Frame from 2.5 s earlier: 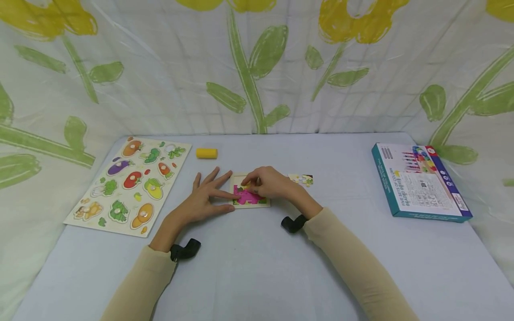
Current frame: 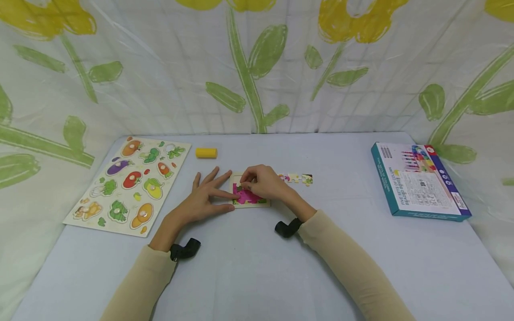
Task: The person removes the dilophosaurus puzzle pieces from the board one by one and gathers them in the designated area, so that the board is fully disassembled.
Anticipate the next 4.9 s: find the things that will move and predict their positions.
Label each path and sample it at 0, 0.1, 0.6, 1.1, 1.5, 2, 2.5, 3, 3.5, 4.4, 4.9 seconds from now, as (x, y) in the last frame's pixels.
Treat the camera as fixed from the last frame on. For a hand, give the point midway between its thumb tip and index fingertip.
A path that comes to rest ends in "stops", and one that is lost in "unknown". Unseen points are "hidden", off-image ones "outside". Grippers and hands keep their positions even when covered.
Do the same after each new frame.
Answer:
pink and white edge puzzle piece: (239, 188) (239, 188) (248, 185) (272, 186) (279, 189) (280, 190) (280, 191) (279, 190) (279, 191) hidden hidden
right hand: (238, 185) (238, 185) (248, 181) (272, 184) (279, 186) (280, 188) (280, 187) (279, 191) (280, 193) (255, 188) (249, 185)

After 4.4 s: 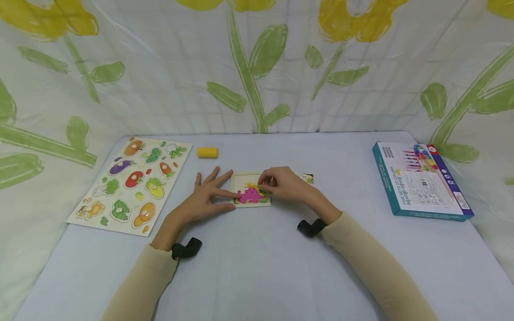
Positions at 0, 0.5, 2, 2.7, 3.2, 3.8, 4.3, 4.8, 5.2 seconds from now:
pink and yellow puzzle piece: (251, 190) (251, 190) (252, 189) (250, 187) (251, 187) (259, 185) (282, 185) (295, 188) (296, 190)
right hand: (256, 188) (250, 184) (249, 183) (247, 181) (250, 182) (260, 179) (282, 180) (296, 183) (297, 185)

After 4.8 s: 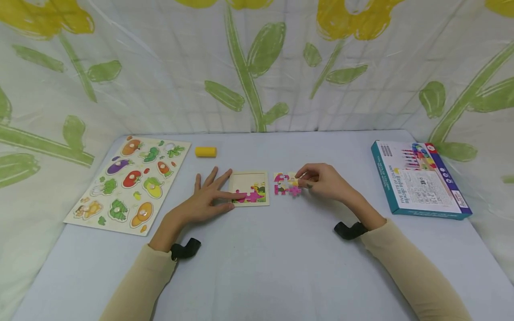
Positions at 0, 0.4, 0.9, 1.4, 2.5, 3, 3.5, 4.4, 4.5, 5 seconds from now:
right hand: (295, 182) (295, 184) (294, 185) (293, 185) (294, 184) (288, 184) (266, 187) (258, 190) (259, 189) (259, 185)

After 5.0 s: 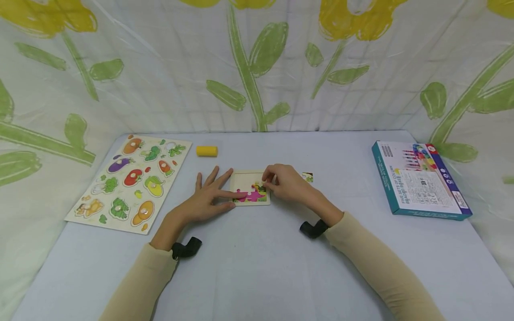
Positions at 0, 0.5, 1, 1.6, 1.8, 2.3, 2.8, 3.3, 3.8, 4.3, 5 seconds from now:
green and yellow puzzle piece: (260, 187) (260, 187) (263, 186) (288, 184) (299, 184) (308, 188) stops
right hand: (260, 184) (261, 184) (266, 183) (291, 182) (300, 183) (310, 186) (310, 186) (310, 186) (310, 185) (310, 186) (296, 184)

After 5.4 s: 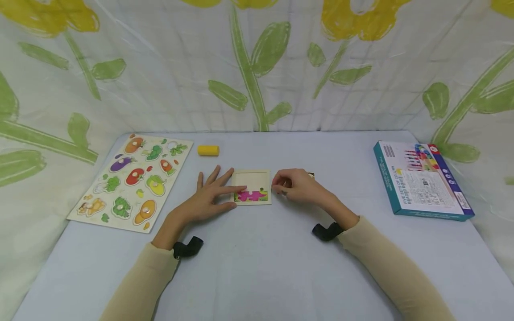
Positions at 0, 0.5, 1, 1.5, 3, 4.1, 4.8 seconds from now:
pink and green corner puzzle piece: (242, 196) (242, 196) (242, 196) (242, 196) (240, 194) (277, 191) (283, 201)
right hand: (270, 189) (245, 193) (240, 194) (239, 194) (237, 190) (275, 187) (281, 197)

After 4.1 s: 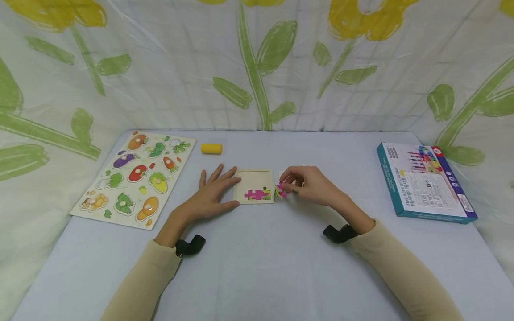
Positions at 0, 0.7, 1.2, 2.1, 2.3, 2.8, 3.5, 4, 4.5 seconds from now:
pink and green corner puzzle piece: (280, 191) (286, 200) (286, 200) (286, 200) (286, 200) (285, 200) (284, 203) hidden hidden
right hand: (278, 187) (283, 197) (282, 197) (282, 198) (281, 198) (282, 197) (274, 195) (258, 194) (257, 195)

